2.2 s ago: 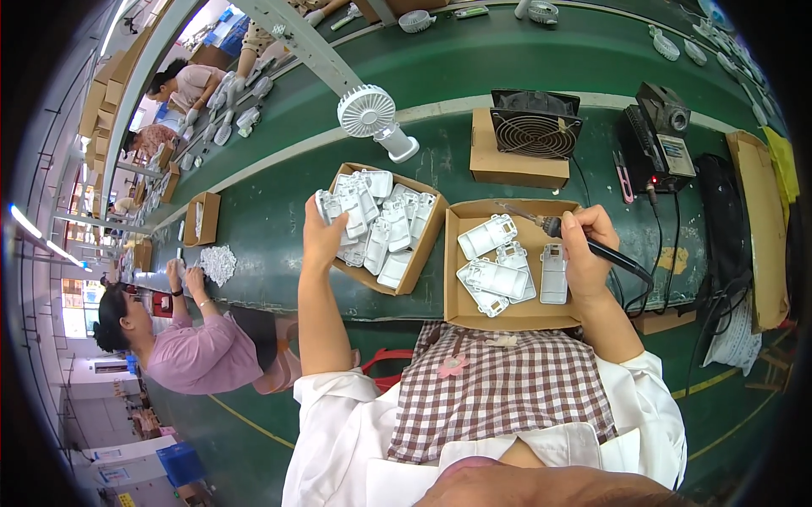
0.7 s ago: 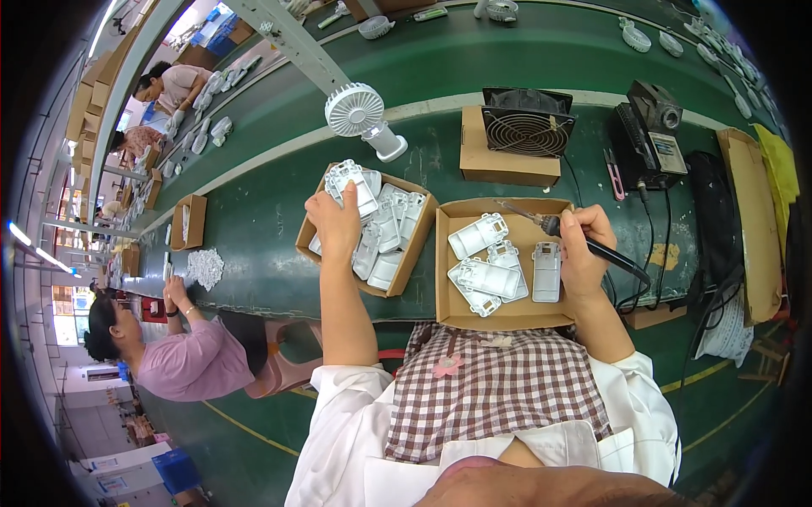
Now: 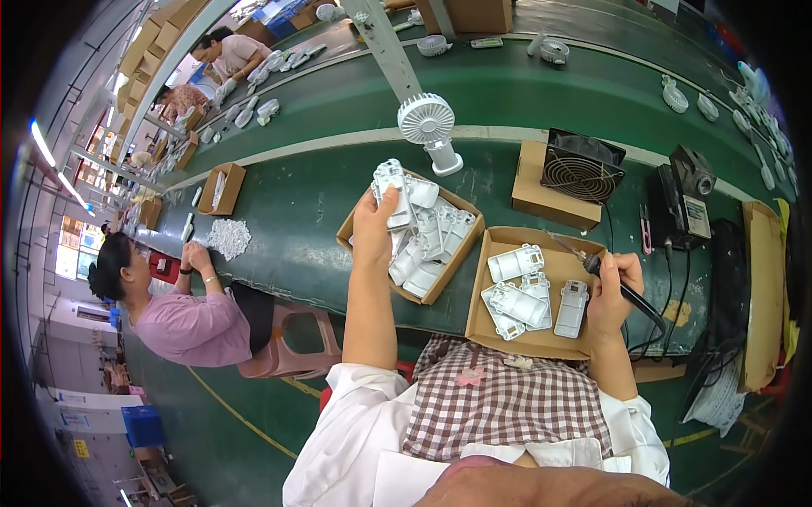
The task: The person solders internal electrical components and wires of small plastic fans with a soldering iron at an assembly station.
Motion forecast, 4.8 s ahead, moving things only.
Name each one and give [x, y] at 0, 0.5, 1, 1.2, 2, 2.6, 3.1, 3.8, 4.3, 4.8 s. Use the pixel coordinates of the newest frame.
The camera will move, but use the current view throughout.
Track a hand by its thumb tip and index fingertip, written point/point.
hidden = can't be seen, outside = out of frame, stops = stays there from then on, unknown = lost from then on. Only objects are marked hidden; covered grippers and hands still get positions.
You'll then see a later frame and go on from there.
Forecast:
black soldering iron: [606, 275] [623, 285] [604, 287] [603, 285] [599, 283] [601, 283] [610, 281] [622, 284] [612, 285] [600, 286]
stack of white plastic fan housings: [392, 194] [508, 233] [523, 230] [523, 231] [524, 232] [533, 234] [539, 236] [540, 240] [529, 232] [513, 233]
left hand: [394, 189]/[393, 177] [509, 238]/[519, 213] [531, 244]/[523, 220] stops
right hand: [609, 255]/[610, 271] [631, 267]/[629, 279] [603, 268]/[605, 279] [600, 265]/[602, 277] [593, 264]/[597, 274] [597, 263]/[598, 274] [610, 260]/[611, 275] [633, 271]/[628, 280] [622, 272]/[619, 282] [601, 266]/[604, 281]

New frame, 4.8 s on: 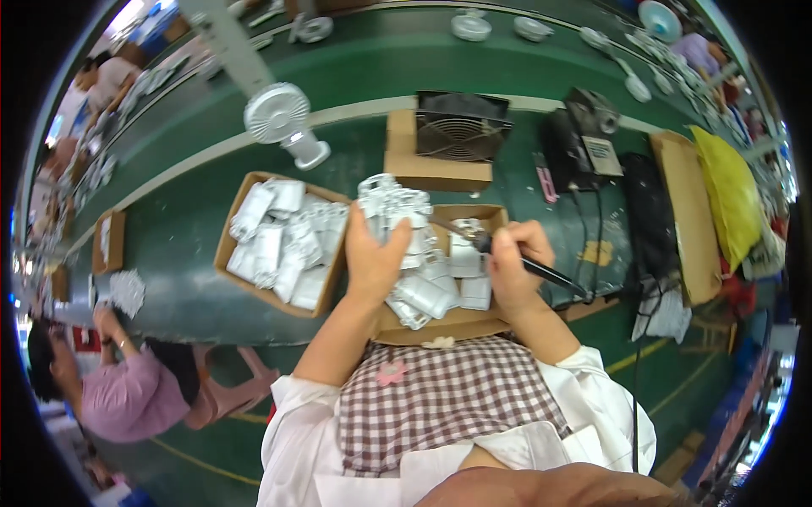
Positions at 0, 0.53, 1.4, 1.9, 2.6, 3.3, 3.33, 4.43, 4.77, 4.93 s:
black soldering iron: [505, 252] [498, 252] [498, 249] [498, 251] [532, 233] [525, 219] [527, 220] [504, 252] [497, 254] [496, 254]
stack of white plastic fan housings: [395, 215] [396, 216] [402, 217] [404, 207] [408, 194] [404, 191] [406, 191] [396, 213] stops
right hand: [501, 232]/[508, 246] [490, 231]/[497, 243] [489, 231]/[495, 240] [492, 230]/[498, 242] [538, 221]/[527, 227] [534, 206]/[530, 216] [536, 205]/[531, 216] [496, 233]/[502, 243] [487, 237]/[494, 244] [486, 237]/[493, 244]

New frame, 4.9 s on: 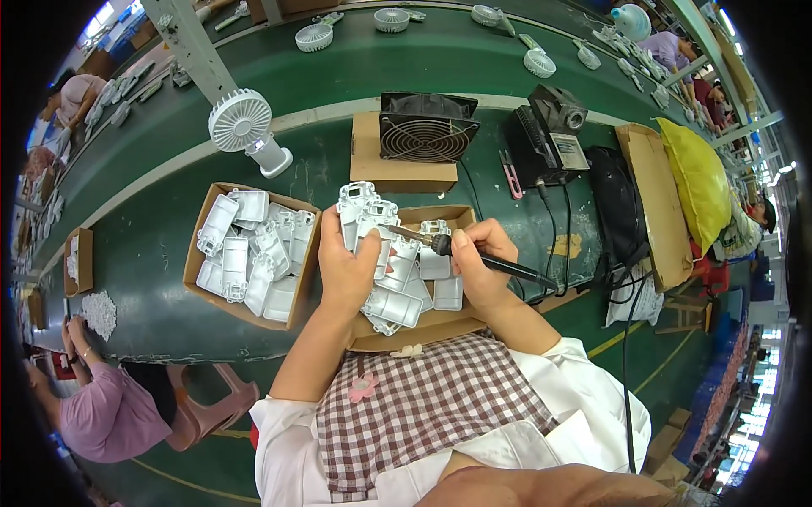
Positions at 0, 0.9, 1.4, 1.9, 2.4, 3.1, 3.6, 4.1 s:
stack of white plastic fan housings: [365, 219] [369, 220] [372, 221] [373, 220] [373, 228] stops
left hand: [376, 233]/[363, 209] [376, 234]/[363, 210] [380, 235]/[365, 209] [387, 238]/[371, 210] [376, 224]/[384, 221] [377, 225]/[384, 224] stops
right hand: [454, 237]/[461, 245] [460, 232]/[467, 243] [455, 232]/[460, 241] [471, 234]/[477, 245] [457, 232]/[463, 242] stops

